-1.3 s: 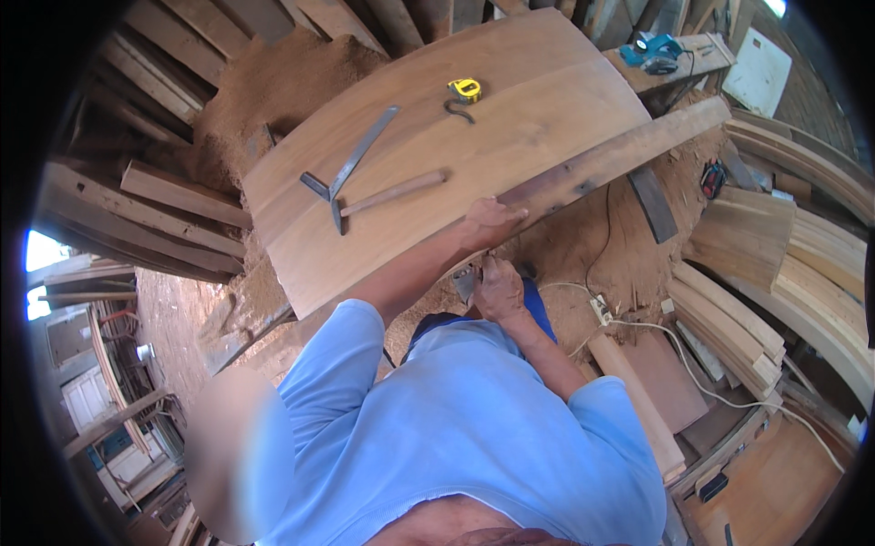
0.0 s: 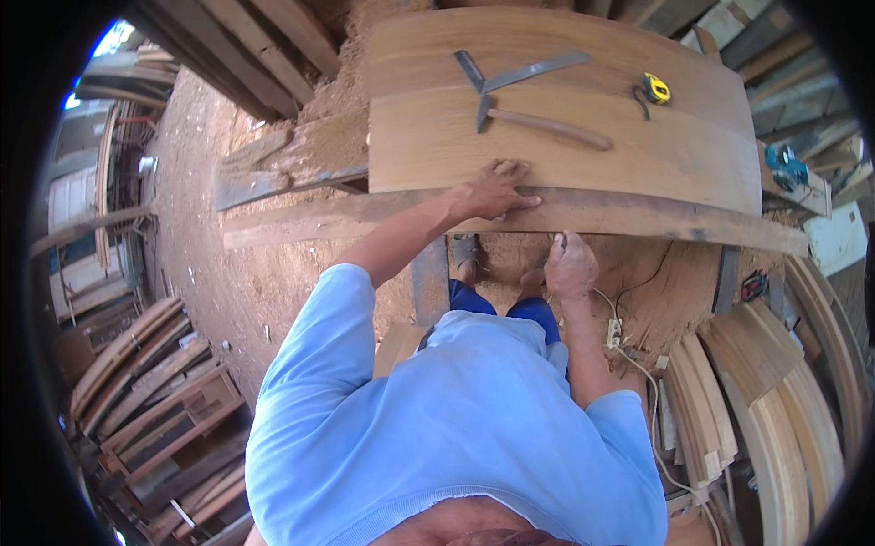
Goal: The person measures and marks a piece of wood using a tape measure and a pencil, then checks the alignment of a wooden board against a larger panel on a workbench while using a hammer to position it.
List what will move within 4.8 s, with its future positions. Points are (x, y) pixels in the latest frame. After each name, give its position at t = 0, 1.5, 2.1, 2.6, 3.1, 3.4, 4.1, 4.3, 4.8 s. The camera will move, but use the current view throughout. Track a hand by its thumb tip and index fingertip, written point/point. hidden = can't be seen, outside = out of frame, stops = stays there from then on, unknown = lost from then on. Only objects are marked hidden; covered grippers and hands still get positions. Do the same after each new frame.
long narrow wooden board: (547, 212) (483, 199) (479, 200) (500, 199) (503, 201) (510, 205) (525, 207) (531, 206) (536, 206)
black pencil: (563, 243) (404, 255) (399, 253) (465, 249) (538, 247) (574, 243) (639, 252) (639, 260) (638, 209)
left hand: (502, 215)/(540, 202) (532, 195)/(531, 184) (528, 196)/(530, 184) (532, 197)/(530, 185) (521, 204)/(523, 190) (514, 205)/(519, 185) (500, 209)/(513, 183) (502, 210)/(514, 181) (511, 209)/(501, 184)
right hand: (560, 237)/(567, 232) (398, 253)/(390, 239) (393, 253)/(388, 238) (464, 262)/(463, 251) (532, 243)/(531, 234) (571, 237)/(570, 233) (634, 241)/(634, 235) (632, 247)/(630, 243) (637, 211)/(635, 200)

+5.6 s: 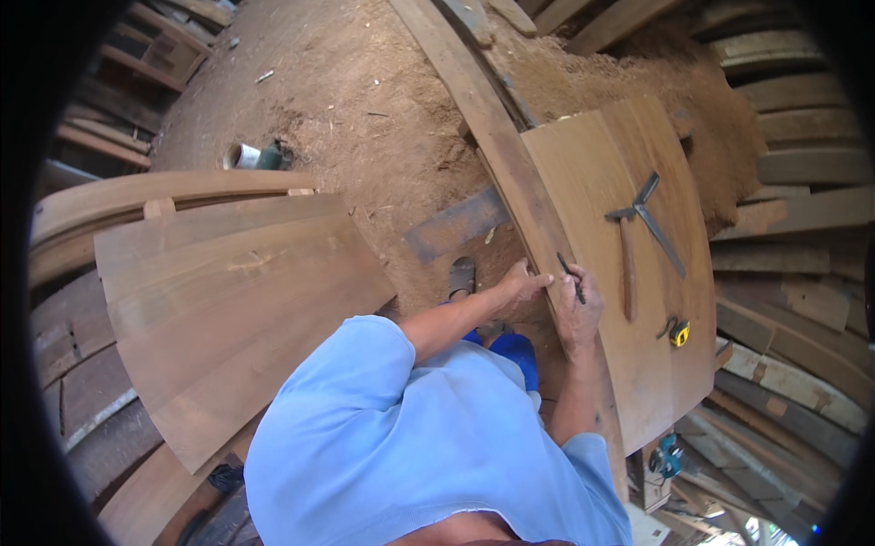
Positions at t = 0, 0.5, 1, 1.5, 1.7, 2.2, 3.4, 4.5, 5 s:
long narrow wooden board: (541, 232) (524, 178) (519, 156) (532, 188) (531, 193) (516, 196) (530, 189) (537, 221) (543, 229)
black pencil: (570, 277) (510, 204) (493, 176) (522, 237) (533, 241) (505, 245) (492, 181) (533, 267) (545, 298)
left hand: (553, 277)/(543, 268) (558, 283)/(549, 274) (561, 288)/(546, 280) (561, 289)/(552, 271) (559, 285)/(547, 266) (437, 201)/(483, 192) (555, 278)/(548, 273) (515, 238)/(522, 241) (527, 232)/(530, 238)
right hand: (570, 279)/(571, 268) (507, 204)/(506, 188) (489, 174)/(489, 160) (519, 233)/(520, 222) (528, 238)/(530, 230) (500, 240)/(496, 238) (488, 180)/(488, 164) (529, 261)/(531, 249) (543, 297)/(544, 285)

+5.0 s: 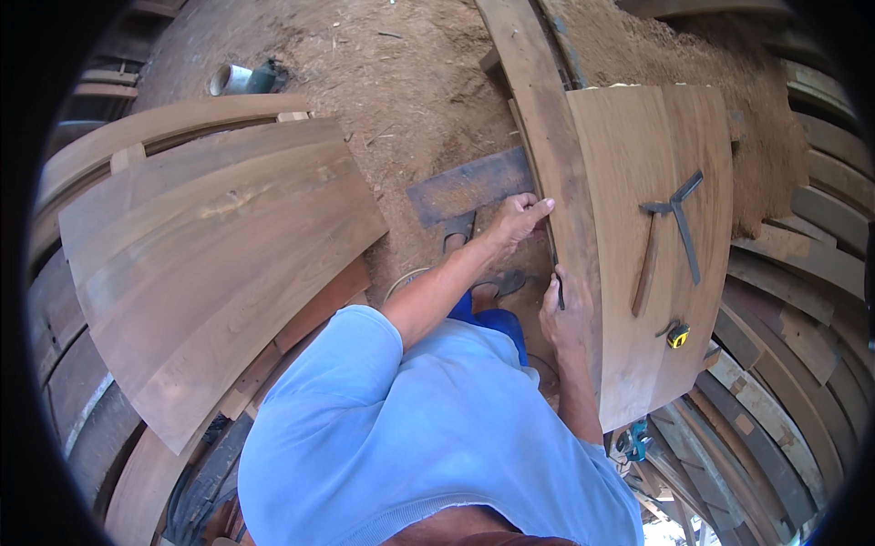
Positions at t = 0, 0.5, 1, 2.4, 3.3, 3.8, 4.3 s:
long narrow wooden board: (570, 205) (570, 205) (569, 195) (568, 219) (574, 255) (576, 275) (575, 300)
black pencil: (558, 284) (554, 262) (561, 213) (556, 281) (559, 349) (555, 344) (556, 380)
left hand: (551, 202)/(550, 208) (551, 203)/(550, 210) (552, 203)/(552, 209) (551, 212)/(549, 213) (545, 204)/(541, 202) (561, 259)/(556, 251) (558, 262)/(552, 257)
right hand: (556, 283)/(560, 268) (551, 258)/(554, 239) (556, 216)/(560, 197) (554, 281)/(558, 266) (558, 345)/(564, 334) (555, 341)/(561, 331) (558, 374)/(565, 366)

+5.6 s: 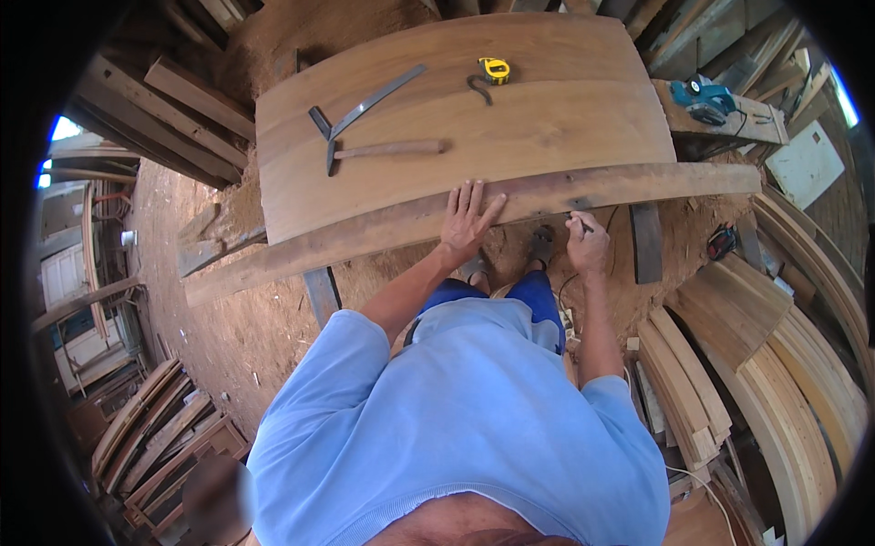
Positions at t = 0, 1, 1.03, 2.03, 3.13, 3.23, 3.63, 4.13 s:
long narrow wooden board: (458, 212) (532, 198) (534, 197) (532, 197) (519, 238) (513, 250) (503, 262) (463, 269)
black pencil: (582, 224) (651, 214) (654, 213) (692, 212) hidden hidden hidden hidden
left hand: (477, 228)/(504, 196) (516, 217)/(545, 191) (515, 216)/(544, 192) (512, 220)/(542, 193) (516, 263)/(544, 217) (518, 277)/(544, 233) (456, 293)/(465, 295) (383, 284)/(384, 274)
right hand: (577, 219)/(574, 214) (649, 206)/(644, 205) (653, 206)/(648, 205) (691, 205)/(688, 203) (595, 248)/(583, 245) (596, 252)/(585, 246) (599, 260)/(586, 254) (612, 268)/(596, 260)

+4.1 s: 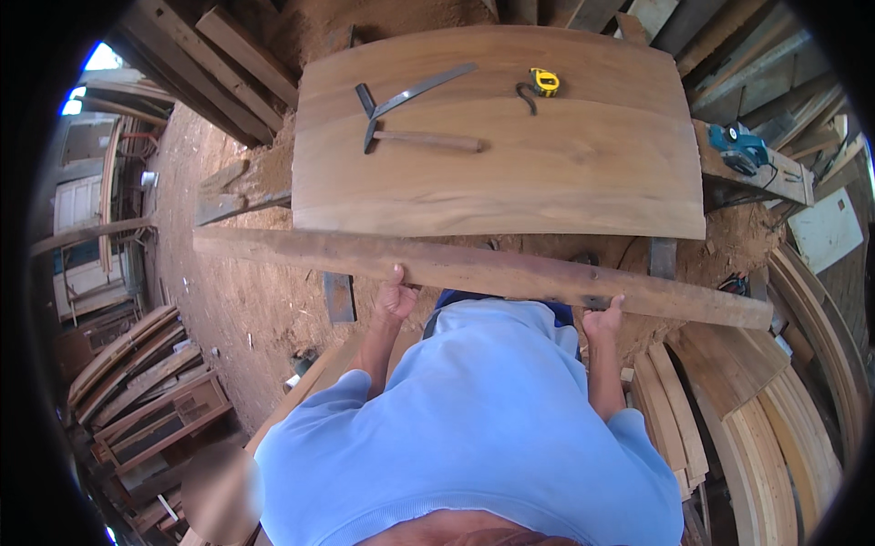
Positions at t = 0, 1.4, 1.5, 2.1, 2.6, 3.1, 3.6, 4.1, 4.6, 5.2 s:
long narrow wooden board: (479, 269) (330, 152) (296, 182) (268, 446) (363, 538) (330, 521) (352, 504) stops
black pencil: hidden (560, 211) (539, 210) hidden hidden hidden hidden (459, 223) (563, 82) (555, 96)
yellow tape measure: (544, 82) (544, 82) (544, 82) (544, 82) (544, 82) (544, 82) (544, 82) (544, 82) (544, 82) (537, 103)
left hand: (398, 268)/(401, 259) (152, 219)/(171, 165) (131, 287)/(142, 228) outside outside outside (342, 505)/(351, 527) (349, 349)/(334, 359) (417, 224)/(388, 209) (399, 183)/(371, 168)
right hand: (622, 295)/(608, 285) (539, 209)/(538, 222) (517, 210)/(520, 221) (422, 266)/(434, 260) (406, 335)/(413, 321) (432, 286)/(440, 274) (428, 292)/(437, 279) (450, 242)/(459, 233) (531, 103)/(547, 81) (531, 112)/(538, 99)

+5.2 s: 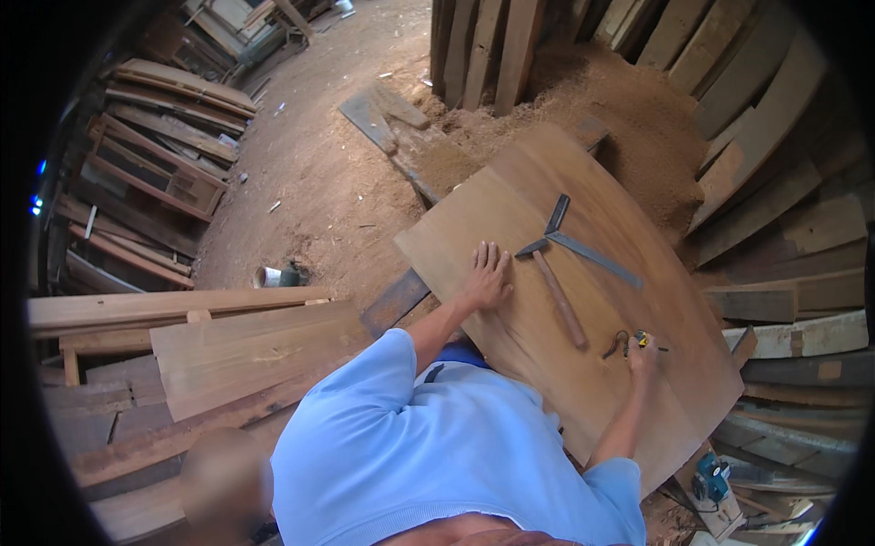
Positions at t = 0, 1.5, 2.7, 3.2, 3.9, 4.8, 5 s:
black pencil: (656, 348) (521, 374) (640, 438) (598, 469) hidden (587, 494) (591, 498)
yellow tape measure: (643, 341) (499, 383) (628, 435) (584, 469) hidden (576, 494) (577, 497)
left hand: (509, 287)/(504, 252) (506, 298)/(502, 299) (552, 321)/(559, 285) (549, 316)/(559, 283) (548, 310)/(557, 277) unknown
right hand: (632, 341)/(645, 336) (487, 384)/(506, 376) (628, 428)/(631, 429) (586, 458)/(593, 461) unknown

